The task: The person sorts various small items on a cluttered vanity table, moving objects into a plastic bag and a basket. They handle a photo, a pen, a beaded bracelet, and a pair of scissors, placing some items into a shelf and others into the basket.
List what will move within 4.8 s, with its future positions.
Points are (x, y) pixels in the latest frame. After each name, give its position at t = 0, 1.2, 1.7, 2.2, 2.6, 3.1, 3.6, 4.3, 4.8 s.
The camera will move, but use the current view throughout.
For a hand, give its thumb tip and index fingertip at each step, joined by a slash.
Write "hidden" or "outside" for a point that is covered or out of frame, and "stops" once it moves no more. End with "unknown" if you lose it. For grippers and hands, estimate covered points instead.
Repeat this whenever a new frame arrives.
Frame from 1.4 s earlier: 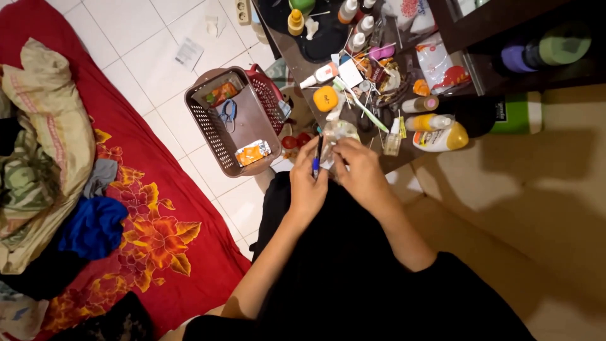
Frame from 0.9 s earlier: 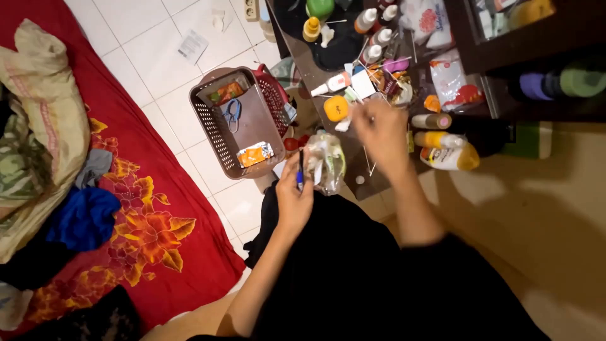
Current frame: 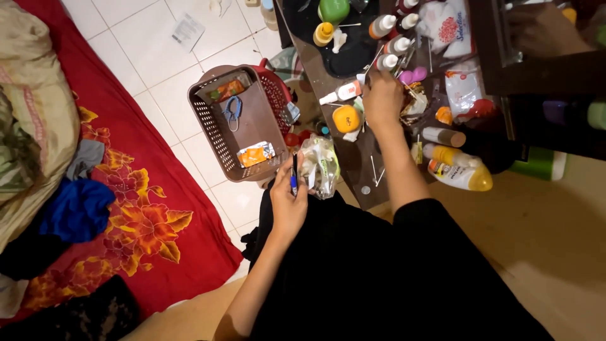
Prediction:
blue and black pen: (294, 177) (328, 166) (312, 175) (300, 180) (299, 173) (325, 167) (290, 171) (291, 159) (300, 171)
clear plastic bag: (320, 166) (347, 149) (335, 162) (324, 164) (323, 160) (339, 140) (313, 154) (314, 149) (324, 158)
small crumpled tissue scrap: (339, 40) (339, 40) (339, 40) (339, 40) (339, 40) (339, 40) (340, 39) (319, 129) hidden
left hand: (303, 182)/(305, 160) (332, 169)/(334, 145) (318, 180)/(325, 171) (309, 179)/(312, 158) (306, 177)/(306, 150) (327, 173)/(328, 144) (298, 178)/(297, 148) (299, 167)/(297, 134) (309, 174)/(310, 151)
right hand: (366, 86)/(368, 80) (350, 159)/(353, 153) (371, 104)/(369, 108) (370, 86)/(369, 82) (371, 80)/(371, 85) (331, 180)/(342, 180) (340, 43)/(350, 23) (340, 136)/(333, 135) (330, 141)/(325, 145)

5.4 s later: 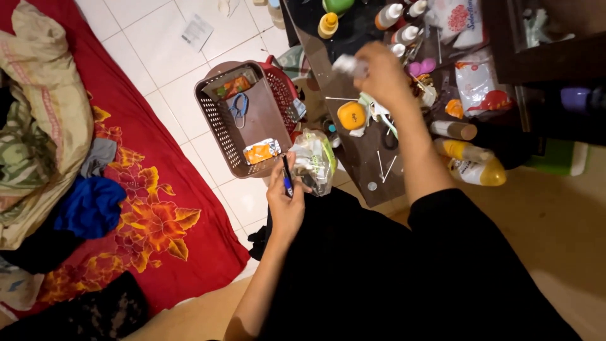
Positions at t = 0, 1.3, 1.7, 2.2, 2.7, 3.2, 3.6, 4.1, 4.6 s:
blue and black pen: (287, 178) (290, 180) (300, 179) (322, 173) (358, 178) (336, 187) (319, 188) (320, 194) (325, 190)
clear plastic bag: (313, 162) (317, 168) (326, 169) (345, 167) (378, 159) (358, 175) (345, 176) (343, 183) (348, 180)
green toothbrush: (383, 117) (383, 117) (383, 117) (383, 117) (383, 117) (383, 117) (380, 91) (386, 91) (396, 105)
small white spray bottle with orange label: (350, 66) (350, 30) stops
crumpled white tissue: (359, 130) (359, 130) (359, 132) (408, 132) hidden hidden hidden hidden hidden
left hand: (298, 178)/(292, 155) (300, 181)/(296, 158) (308, 180)/(313, 165) (328, 181)/(331, 152) (358, 186)/(368, 161) (340, 194)/(348, 173) (326, 192)/(331, 170) (324, 197)/(328, 175) (329, 194)/(334, 172)
right hand: (356, 84)/(353, 70) (383, 88)/(383, 89) (349, 141)/(364, 121) (421, 144)/(424, 138) (365, 187)/(364, 180) (365, 192)/(359, 184) (385, 131)/(381, 131) (378, 114)/(380, 118) (402, 145)/(399, 142)

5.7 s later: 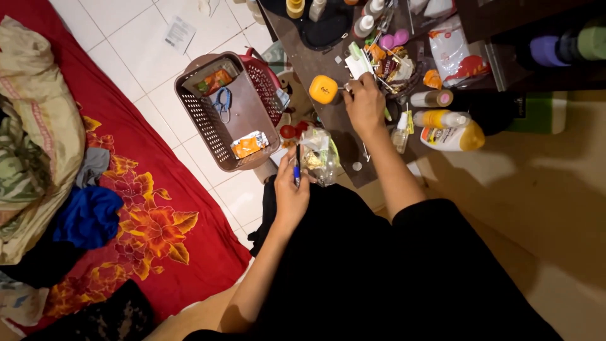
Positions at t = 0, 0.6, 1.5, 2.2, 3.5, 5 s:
blue and black pen: (296, 168) (296, 164) (300, 163) (301, 161) (303, 156) (226, 188)
clear plastic bag: (319, 156) (318, 153) (322, 152) (321, 151) (324, 148) (248, 177)
small portrait photo: (359, 64) (359, 64) (375, 45) (339, 110) stops
green toothbrush: (361, 63) (361, 63) (385, 65) (364, 115) (356, 127) (356, 127)
crumpled gold wrapper: (313, 162) (311, 157) (316, 156) (316, 154) (318, 151) (245, 181)
small blue plastic piece: (358, 60) (358, 60) (358, 60) (358, 60) (384, 95) (349, 131)
small razor blade packet: hidden (364, 102) (353, 114) hidden hidden hidden
left hand: (304, 172)/(304, 149) (301, 168)/(302, 145) (306, 167)/(306, 143) (307, 164)/(308, 142) (310, 161)/(312, 139) (237, 192)/(229, 170)
right hand: (347, 94)/(349, 86) (374, 101)/(376, 92) (380, 63)/(377, 62) (358, 108)/(360, 104) (400, 77)/(391, 80) (341, 134)/(346, 123)

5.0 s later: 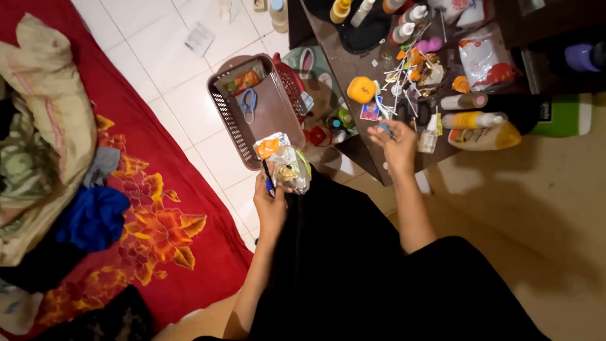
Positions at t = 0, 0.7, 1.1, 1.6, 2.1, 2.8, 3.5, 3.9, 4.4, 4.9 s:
blue and black pen: (268, 180) (194, 181) (200, 178) (198, 182) (179, 208) (234, 187) (324, 188) (324, 190) (355, 185) (396, 205)
clear plastic bag: (289, 170) (219, 170) (227, 172) (229, 178) (214, 201) (272, 181) (362, 187) (361, 191) (390, 199) (431, 229)
small portrait photo: (371, 109) (371, 109) (371, 109) (371, 109) (369, 108) (402, 106) (549, 177) (567, 191) (602, 248) (599, 266)
crumpled gold wrapper: (286, 173) (214, 173) (221, 175) hidden hidden hidden hidden hidden hidden hidden
small blue plastic piece: (385, 129) (287, 151) (291, 140) stops
left hand: (278, 184)/(271, 163) (204, 185)/(200, 165) (210, 184)/(204, 162) (211, 190)/(203, 162) (196, 216)/(190, 190) (251, 194)/(245, 163) (340, 197)/(342, 167) (341, 201)/(341, 172) (366, 202)/(371, 172) (414, 220)/(426, 195)
right hand: (378, 131)/(383, 121) (287, 148)/(282, 144) (289, 165)/(289, 164) (295, 156)/(300, 168) (364, 118)/(371, 124) (399, 120)/(405, 114) (550, 215)/(551, 207) (573, 234)/(570, 243) (601, 302)/(602, 310) (601, 325)/(599, 332)

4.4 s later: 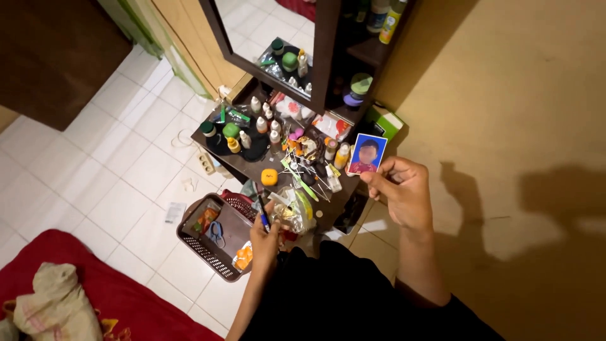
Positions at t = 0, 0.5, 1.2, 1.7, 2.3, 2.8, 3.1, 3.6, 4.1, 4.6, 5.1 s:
blue and black pen: (263, 214) (273, 202) (308, 212) (298, 218) (298, 222) (302, 219) (300, 214) (297, 209) (278, 208) stops
clear plastic bag: (293, 211) (305, 206) (332, 260) (330, 272) (324, 277) (328, 271) (325, 264) (325, 251) (316, 237) (315, 236) (315, 232)
small portrait photo: (367, 154) (367, 163) (323, 193) (323, 203) (324, 212) (326, 207) (323, 202) (315, 193) (374, 38) (363, 4) (352, 36)
left hand: (277, 221)/(270, 201) (289, 205)/(286, 188) (329, 214)/(321, 234) (323, 219)/(318, 238) (326, 226)/(319, 246) (328, 221)/(320, 243) (324, 217)/(317, 240) (318, 206)/(319, 225) (298, 207)/(303, 200) stops
right hand: (362, 174)/(375, 179) (362, 182)/(375, 189) (328, 206)/(335, 214) (324, 183)/(325, 205) (346, 175)/(340, 193) (353, 169)/(344, 192) (316, 198)/(325, 207) (337, 179)/(331, 176) (369, 56)/(373, 51) (374, 16)/(371, 8) (357, 44)/(353, 40)

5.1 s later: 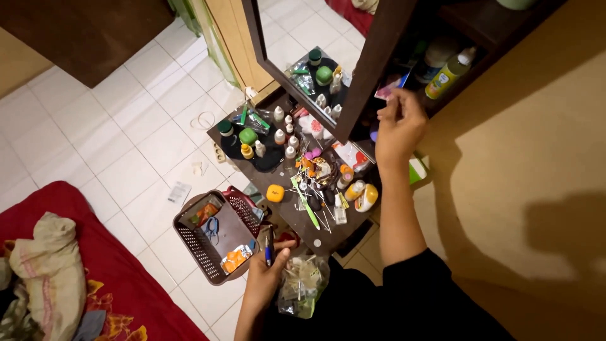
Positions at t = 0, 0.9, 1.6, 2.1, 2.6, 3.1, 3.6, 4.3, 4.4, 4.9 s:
small portrait photo: (392, 88) hidden (397, 86) (386, 78) (394, 77) (386, 75) (412, 40) hidden hidden hidden
right hand: (396, 99)/(392, 95) (390, 98)/(382, 90) (408, 97)/(405, 94) (390, 86)/(392, 84) (400, 89)/(398, 90) (388, 76)/(423, 49) (420, 50)/(423, 43) (420, 28)/(419, 13) (424, 32)/(425, 19) (418, 37)/(406, 32)

